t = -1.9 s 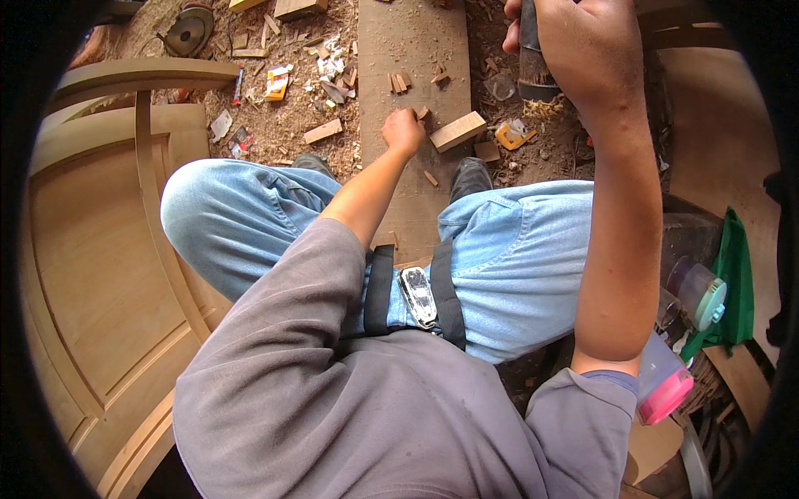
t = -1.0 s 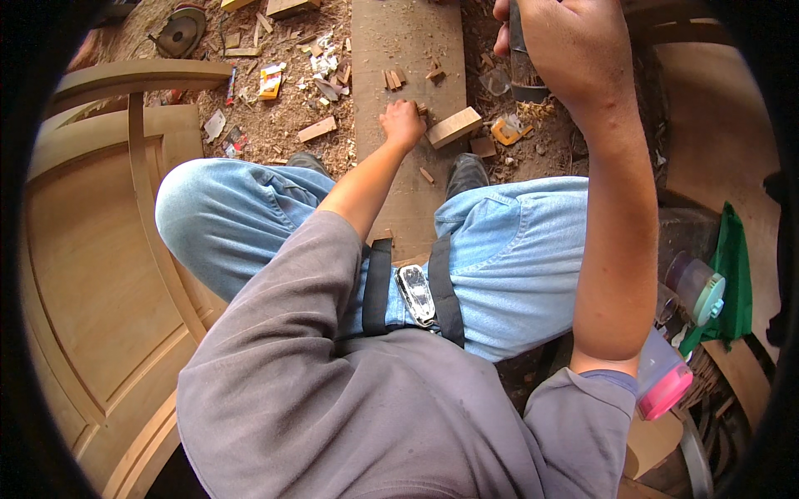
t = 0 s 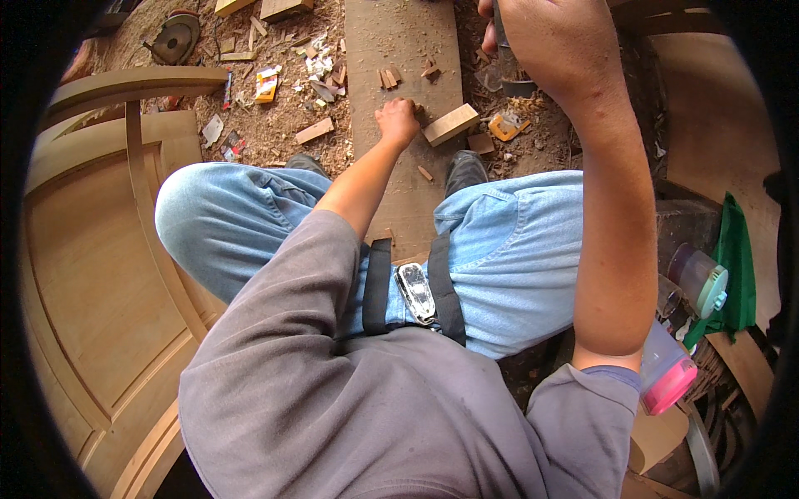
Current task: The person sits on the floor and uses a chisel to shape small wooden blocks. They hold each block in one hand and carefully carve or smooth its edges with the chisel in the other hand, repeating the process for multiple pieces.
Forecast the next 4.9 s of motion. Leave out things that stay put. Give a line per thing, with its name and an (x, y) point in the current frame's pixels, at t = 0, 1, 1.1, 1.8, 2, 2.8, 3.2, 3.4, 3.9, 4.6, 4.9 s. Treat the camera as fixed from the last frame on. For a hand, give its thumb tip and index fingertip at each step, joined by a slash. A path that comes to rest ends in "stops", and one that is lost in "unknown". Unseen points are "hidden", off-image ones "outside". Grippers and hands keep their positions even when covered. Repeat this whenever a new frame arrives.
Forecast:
chisel with dark handle: (506, 40) (511, 63) (510, 61) (513, 91) stops
small wooden peg: (382, 80) (382, 78) (382, 78) (398, 103) (402, 105) (399, 109) (379, 90) hidden hidden hidden hidden
small wooden peg: (390, 79) (390, 79) (390, 79) (390, 79) (390, 79) (390, 79) (390, 79) (390, 79) (399, 99) (406, 106) (410, 106)
left hand: (409, 118)/(411, 110) (388, 85)/(376, 81) (386, 84)/(376, 81) (397, 107)/(395, 99) (398, 110)/(399, 104) (399, 108)/(397, 106) (390, 96)/(383, 93) (389, 88)/(377, 85) (397, 106)/(393, 102) (403, 110)/(403, 107) (403, 112)/(404, 108)

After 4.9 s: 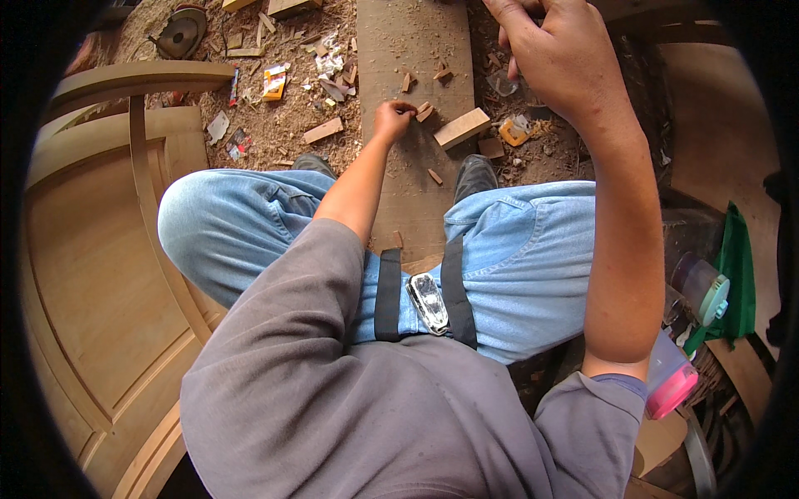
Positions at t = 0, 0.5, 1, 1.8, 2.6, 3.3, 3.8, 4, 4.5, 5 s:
chisel with dark handle: (537, 110) (537, 110) (535, 110) (511, 18) outside outside (376, 20) (366, 24) outside (381, 39)
small wooden peg: (421, 107) (419, 107) (401, 94) (397, 38) outside outside outside outside outside outside
left hand: (413, 114)/(414, 109) (414, 112)/(418, 106) (409, 98)/(403, 93) (402, 44)/(399, 42) outside outside outside outside outside outside

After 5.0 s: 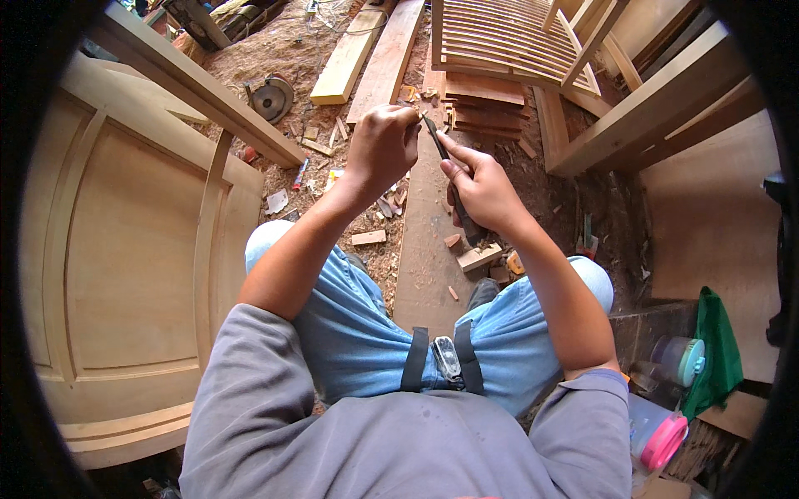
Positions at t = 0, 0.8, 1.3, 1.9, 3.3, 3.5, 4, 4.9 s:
chisel with dark handle: (451, 172) (456, 156) (550, 130) (449, 160) (542, 137) (459, 154) (442, 170) (547, 145)
small wooden peg: (421, 116) (417, 91) (428, 100) (419, 95) (430, 109) (412, 90) (419, 106) (412, 126)
left hand: (413, 124)/(416, 126) (411, 101)/(417, 101) (418, 109)/(428, 110) (413, 103)/(420, 106) (429, 122)/(438, 133) (405, 99)/(416, 109) (415, 116)/(412, 118) (412, 135)/(410, 128)
right hand: (441, 161)/(436, 139) (452, 160)/(443, 121) (563, 97)/(550, 91) (445, 162)/(442, 123) (542, 88)/(543, 71) (456, 152)/(451, 116) (438, 156)/(433, 127) (556, 97)/(555, 80)

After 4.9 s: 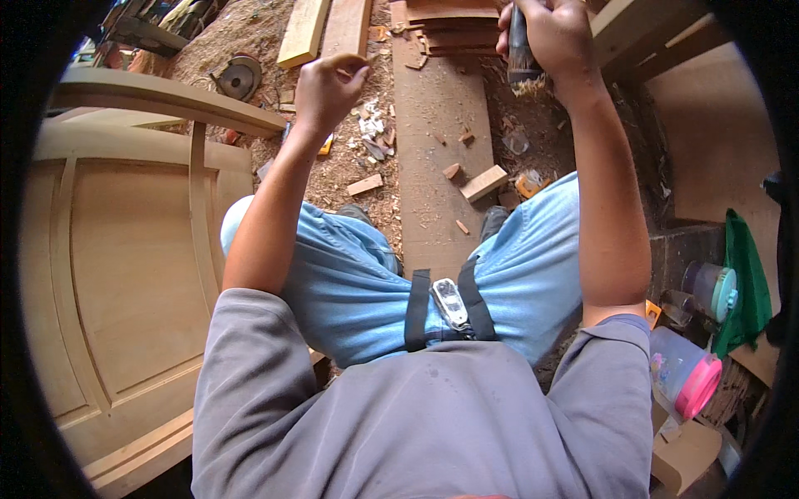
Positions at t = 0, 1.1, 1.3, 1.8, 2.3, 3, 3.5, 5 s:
chisel with dark handle: (521, 44) (507, 77) (506, 75) (506, 79) (508, 79) (502, 79) (501, 84) (483, 14)
small wooden peg: (368, 60) (434, 167) (438, 166) (439, 168) (440, 171) (446, 168) hidden hidden
left hand: (370, 69)/(367, 62) (431, 172)/(425, 167) (436, 169)/(430, 164) (437, 173)/(436, 166) (440, 173)/(439, 168) (449, 181)/(445, 167) (451, 176)/(445, 174) (455, 230)/(458, 223)
right hand: outside outside outside outside (508, 4)/outside outside (493, 3)/outside (478, 19)/outside

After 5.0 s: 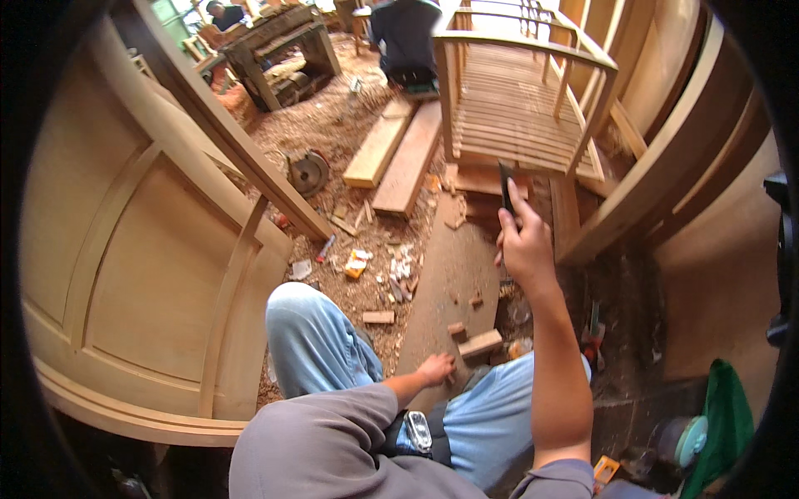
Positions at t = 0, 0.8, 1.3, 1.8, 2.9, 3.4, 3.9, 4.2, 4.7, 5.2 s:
chisel with dark handle: (508, 206) (508, 213) (476, 250) (454, 254) (454, 253) (452, 254) stops
small wooden peg: (451, 377) (434, 297) (409, 184) (429, 199) (428, 196) (426, 195) (424, 193) (424, 193) (422, 192) (424, 208)
left hand: (446, 378)/(450, 372) (473, 245)/(477, 232) (420, 196)/(422, 179) (426, 206)/(432, 196) (426, 200)/(430, 192) (424, 201)/(428, 193) (423, 201)/(427, 192) (424, 201)/(426, 193) (423, 204)/(426, 186) (431, 221)/(438, 199)
right hand: (502, 211)/(508, 186) (505, 226)/(512, 197) (465, 244)/(477, 207) (442, 257)/(455, 216) (445, 259)/(457, 215) (443, 260)/(453, 217) (443, 261)/(453, 217) (442, 263)/(450, 218) stops

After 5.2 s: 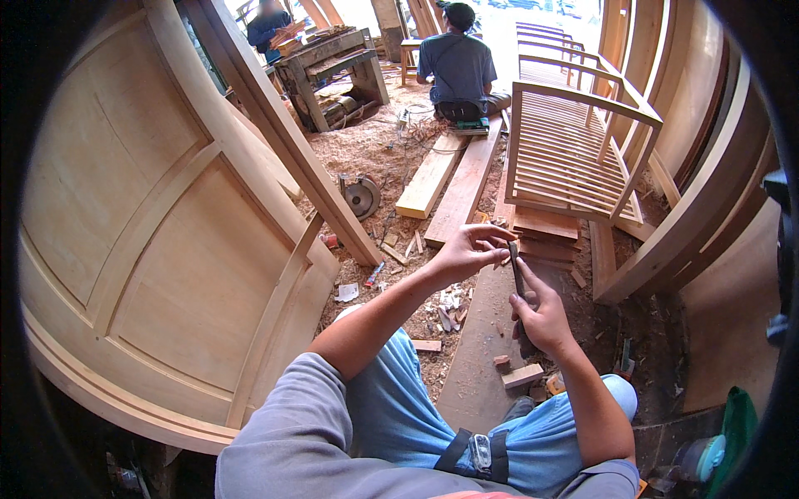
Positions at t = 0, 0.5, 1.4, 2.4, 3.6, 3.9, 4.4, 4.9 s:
chisel with dark handle: (519, 289) (520, 290) (522, 290) (535, 276) (559, 307) (549, 304) stops
small wooden peg: (508, 245) (510, 244) (508, 247) (497, 227) (462, 332) (480, 341) (495, 353) (495, 357)
left hand: (512, 257)/(514, 237) (511, 258)/(513, 237) (508, 257)/(511, 240) (497, 248)/(496, 237) (464, 335)/(460, 334) (476, 345)/(474, 343) (492, 354)/(488, 351) (491, 357)/(488, 354)
right hand: (512, 298)/(519, 258) (513, 297)/(520, 257) (515, 298)/(521, 257) (531, 290)/(536, 248) (561, 325)/(557, 301) (553, 322)/(551, 300) (548, 327)/(549, 307) (546, 327)/(545, 307)

